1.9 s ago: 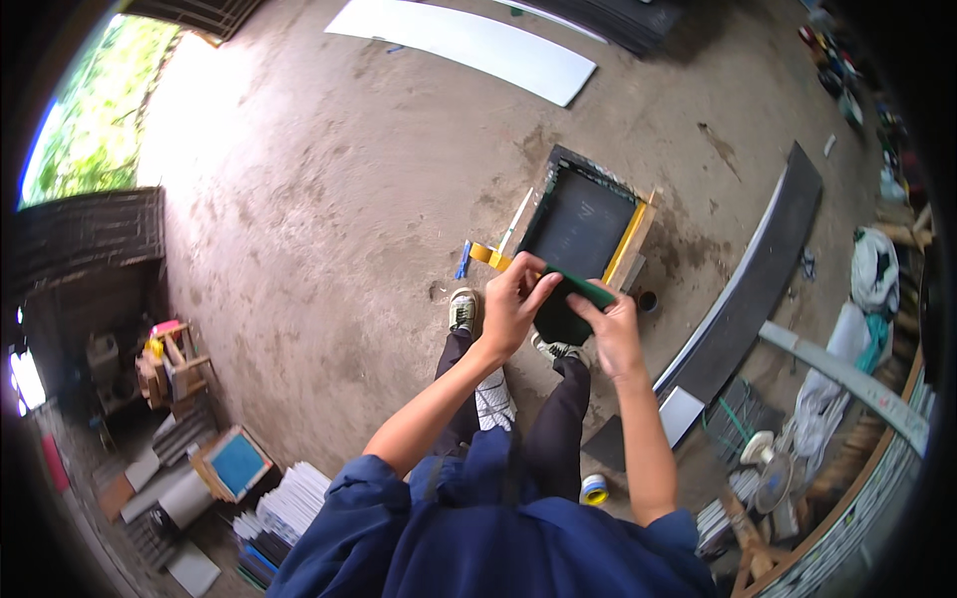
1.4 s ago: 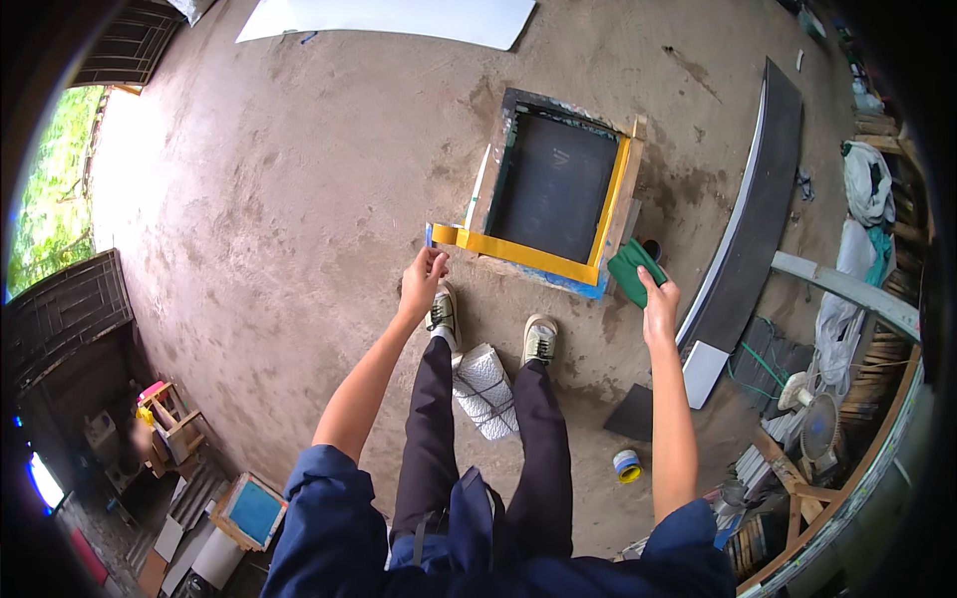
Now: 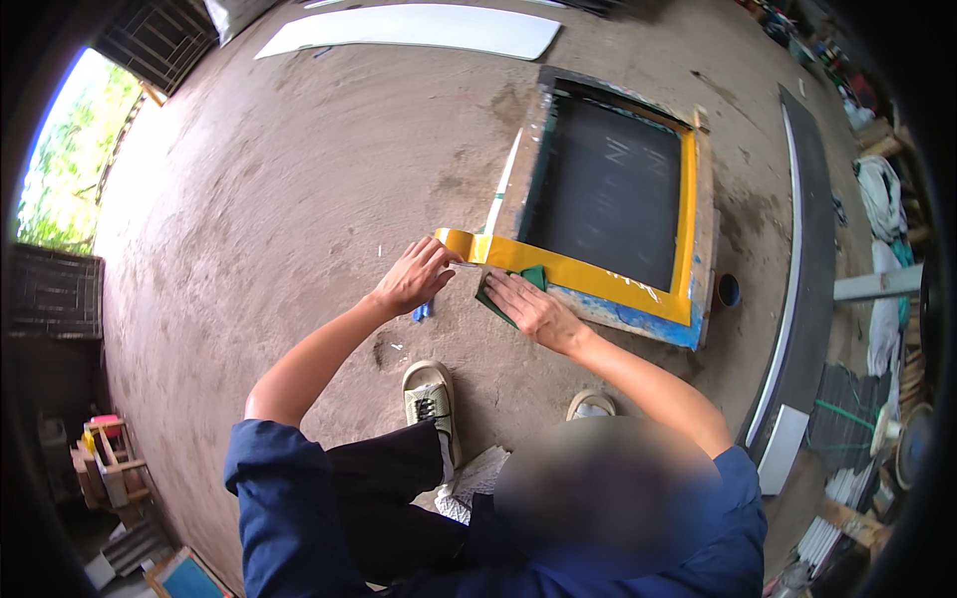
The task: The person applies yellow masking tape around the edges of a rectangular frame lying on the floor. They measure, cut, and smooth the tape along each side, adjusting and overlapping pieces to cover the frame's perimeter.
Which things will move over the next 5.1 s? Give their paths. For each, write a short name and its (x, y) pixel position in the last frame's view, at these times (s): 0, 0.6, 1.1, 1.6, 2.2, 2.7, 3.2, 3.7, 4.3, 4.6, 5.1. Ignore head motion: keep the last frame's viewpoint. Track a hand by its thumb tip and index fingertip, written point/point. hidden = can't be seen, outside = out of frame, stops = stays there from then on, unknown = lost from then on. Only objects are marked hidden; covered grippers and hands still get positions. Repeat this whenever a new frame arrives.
green scouring cloth: (508, 295) (528, 278) (691, 346) (544, 283) (624, 311) (587, 299) (707, 351) (714, 347) (696, 326) (721, 338) (709, 357)
left hand: (452, 275)/(458, 258) (454, 294)/(462, 279) (466, 290)/(476, 274) (464, 304)/(480, 282) (472, 293)/(485, 282) (466, 294)/(481, 282) (468, 291)/(481, 282) (498, 317)/(529, 296) (477, 333)/(507, 305) (452, 304)/(484, 279) (542, 308)/(568, 298)
right hand: (516, 310)/(495, 289) (538, 295)/(513, 284) (705, 355)/(692, 335) (526, 312)/(506, 298) (634, 348)/(615, 329) (603, 336)/(585, 321) (716, 366)/(708, 341) (721, 368)/(723, 335) (689, 357)/(680, 333) (723, 353)/(729, 321) (720, 371)/(714, 340)

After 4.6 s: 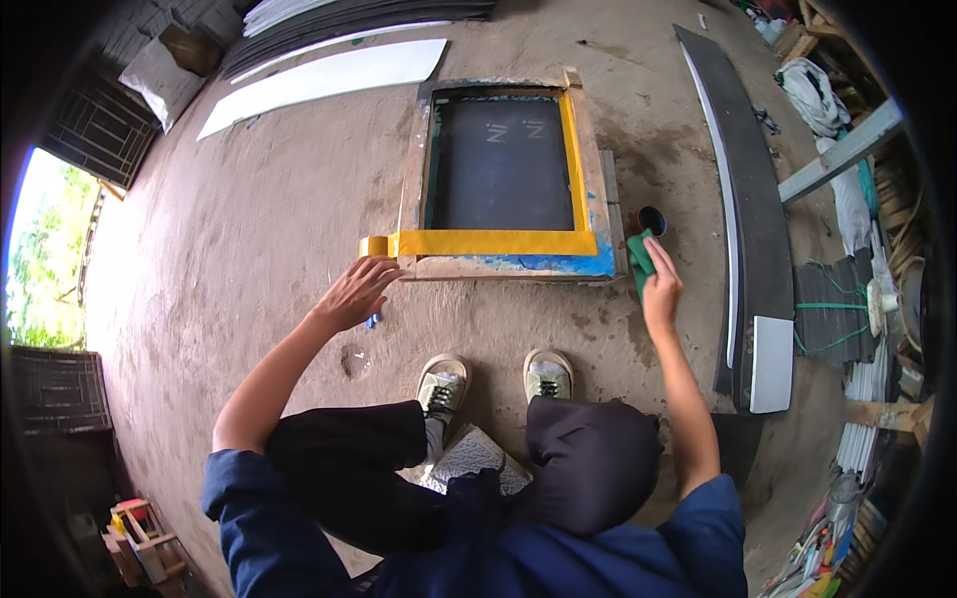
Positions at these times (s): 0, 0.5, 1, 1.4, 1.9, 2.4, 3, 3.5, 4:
green scouring cloth: (640, 260) (626, 279) (576, 287) (641, 273) (651, 327) (634, 237) (636, 304) (632, 287) (638, 291)
left hand: (384, 299)/(401, 270) (461, 283)/(481, 268) (480, 268)/(495, 247) (625, 247)/(621, 226) (644, 309)/(649, 291) (550, 249)/(545, 235) (526, 260)/(518, 245) (518, 263)/(511, 248) (522, 268)/(528, 253)
right hand: (653, 276)/(645, 243) (651, 291)/(630, 263) (608, 274)/(587, 258) (664, 271)/(656, 252) (649, 321)/(651, 318) (637, 237)/(640, 229) (643, 305)/(643, 304) (636, 281)/(647, 269) (676, 225)/(681, 217)

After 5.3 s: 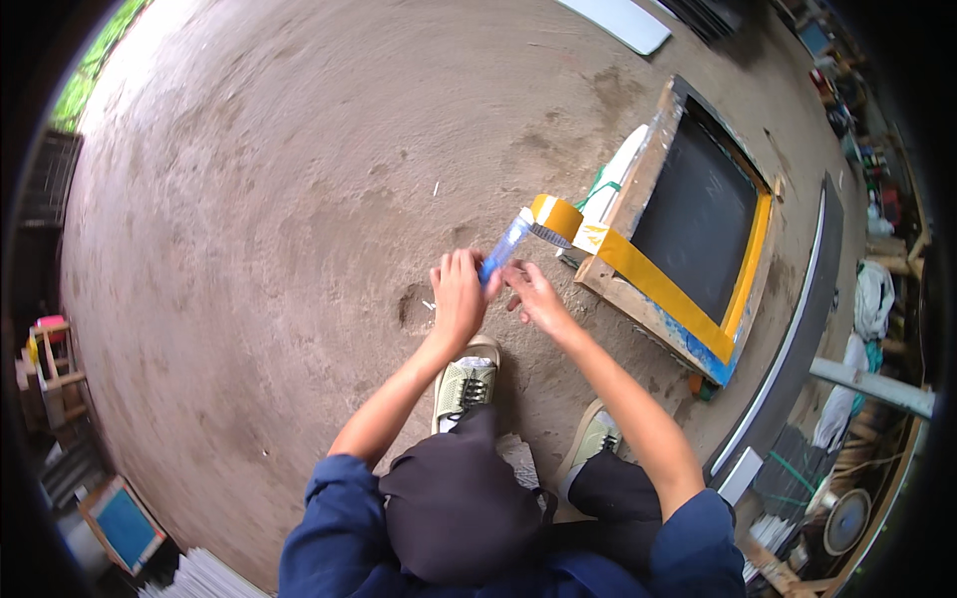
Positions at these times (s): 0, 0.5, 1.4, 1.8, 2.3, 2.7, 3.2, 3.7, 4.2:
roll of yellow tape: (555, 218) (555, 218) (552, 216) (547, 215) (548, 214) (559, 212) (524, 209) (522, 214) (516, 214)
blue utility knife: (504, 248) (614, 308) (589, 303) (571, 334) (660, 272) (636, 242) (640, 231) (589, 287) (584, 285)
strip of yellow tape: (664, 293) (664, 293) (664, 293) (664, 293) (644, 276) (639, 279) (635, 271) (648, 273) (644, 270)
left hand: (497, 277)/(479, 259) (587, 280)/(615, 248) (591, 266)/(614, 241) (589, 251)/(605, 224) (574, 207)/(551, 205) (591, 200)/(568, 203) (554, 202)/(525, 203) (552, 209)/(525, 208) (543, 212)/(518, 208)
right hand: (505, 267)/(505, 277) (624, 282)/(624, 286) (599, 273)/(606, 278) (578, 312)/(588, 311) (643, 261)/(653, 248) (615, 251)/(625, 238) (620, 246)/(638, 236) (591, 256)/(595, 269) (580, 256)/(586, 270)

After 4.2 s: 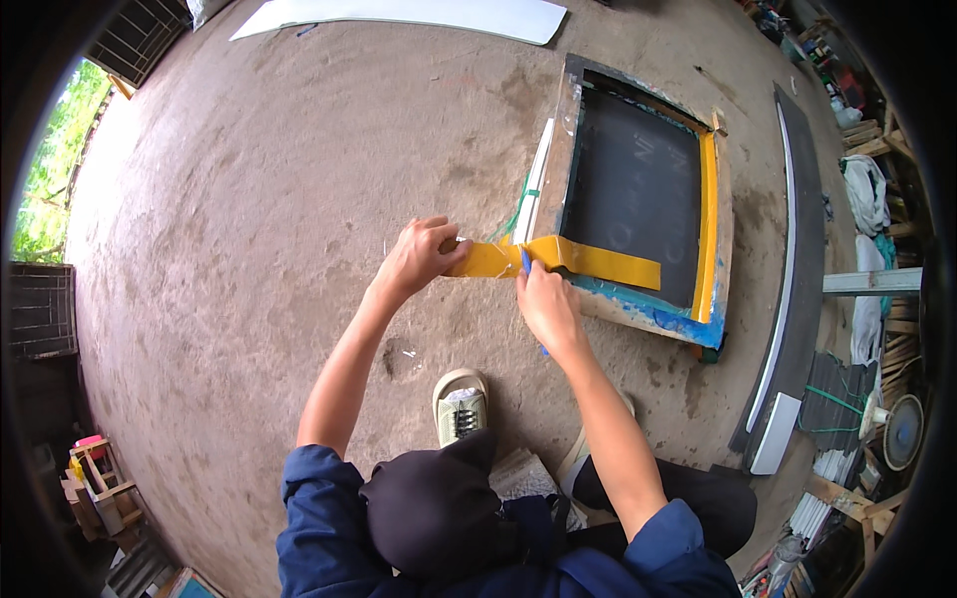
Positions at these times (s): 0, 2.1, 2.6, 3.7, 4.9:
blue utility knife: (534, 296) (559, 238) (435, 265) (442, 282) (442, 282)
strip of yellow tape: (592, 262) (588, 270) (588, 270) (559, 275) (805, 350)
left hand: (467, 244)/(444, 248) (397, 287)/(387, 278) (387, 304)/(377, 295) (476, 260)/(496, 238) (786, 395)/(817, 389)
right hand: (519, 272)/(532, 282) (533, 231)/(547, 224) (437, 286)/(445, 262) (579, 264)/(583, 258) (801, 377)/(854, 369)

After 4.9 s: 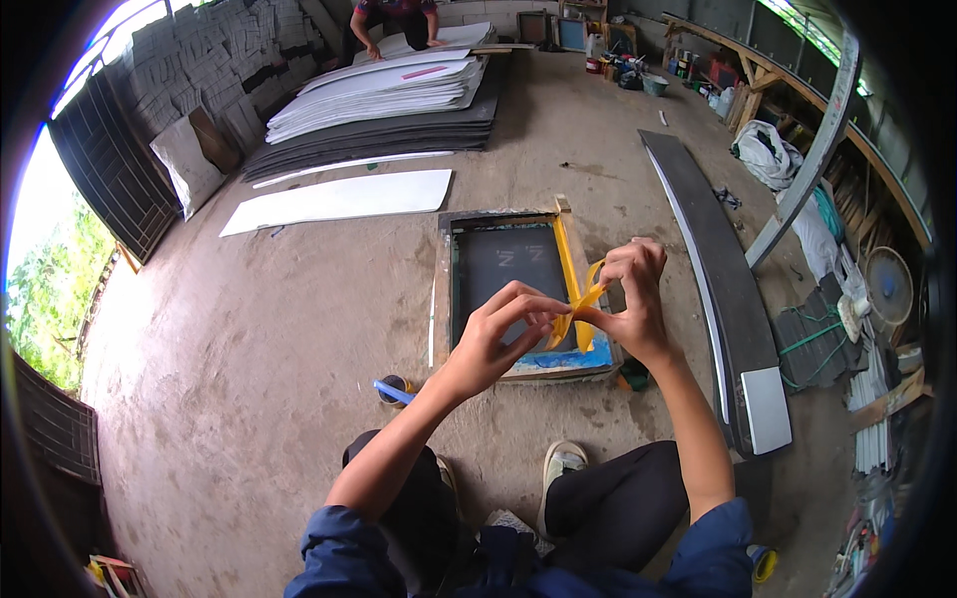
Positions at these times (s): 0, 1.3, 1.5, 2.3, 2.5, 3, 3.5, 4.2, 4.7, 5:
strip of yellow tape: (585, 303) (582, 299) (581, 300) (565, 302) (560, 305) (552, 302) (547, 304) (550, 288) (517, 307) (453, 289)
left hand: (546, 331)/(561, 312) (545, 345)/(544, 322) (545, 345)/(542, 329) (508, 311)/(502, 299) (498, 299)/(495, 299) (478, 286)/(479, 289) (484, 283)/(487, 286) (477, 282)/(497, 314) (458, 282)/(464, 292) (408, 267)/(412, 272)
right hand: (566, 317)/(603, 280) (553, 327)/(608, 279) (551, 329)/(607, 282) (565, 299)/(587, 287) (561, 303)/(586, 301) (560, 299)/(582, 302) (563, 302)/(585, 304) (569, 290)/(585, 284) (537, 327)/(538, 310) (561, 304)/(553, 290)

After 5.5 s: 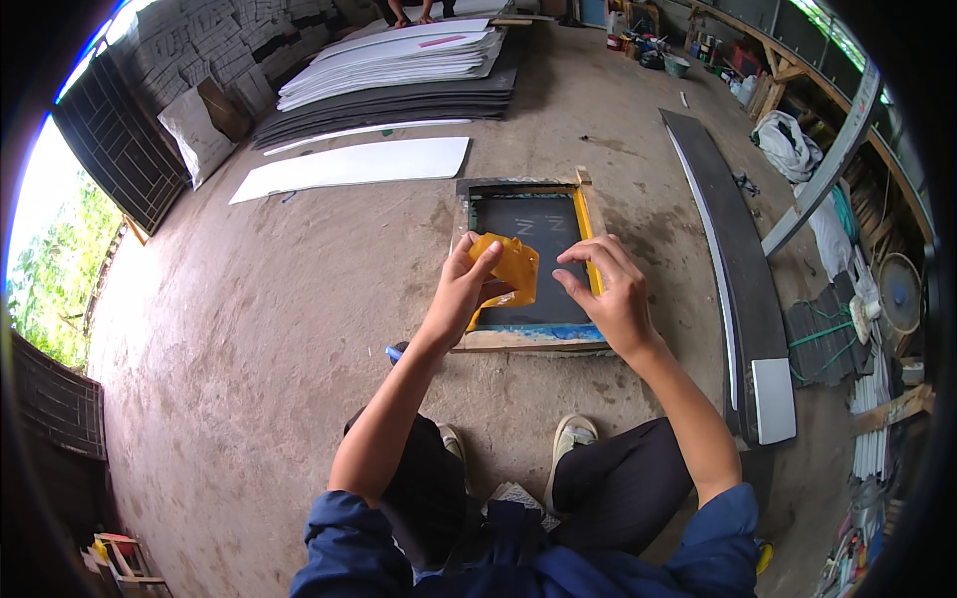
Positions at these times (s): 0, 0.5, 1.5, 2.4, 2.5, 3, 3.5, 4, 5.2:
strip of yellow tape: (507, 269) (536, 276) (488, 281) (502, 301) (515, 306) (542, 318) (539, 318) (542, 297) (525, 317)
left hand: (494, 242)/(502, 240) (510, 248)/(523, 247) (479, 252)/(474, 258) (501, 276)/(490, 282) (518, 287)/(506, 294) (543, 301)/(529, 309) (541, 300)/(530, 308) (558, 296)/(528, 265) (530, 270)/(527, 280)
right hand: (561, 273)/(569, 260) (557, 278)/(563, 270) (606, 272)/(615, 268) (651, 322)/(649, 316) (652, 326)/(651, 322) (633, 335)/(640, 319) (638, 329)/(655, 317) (554, 274)/(556, 266) (539, 287)/(541, 276)

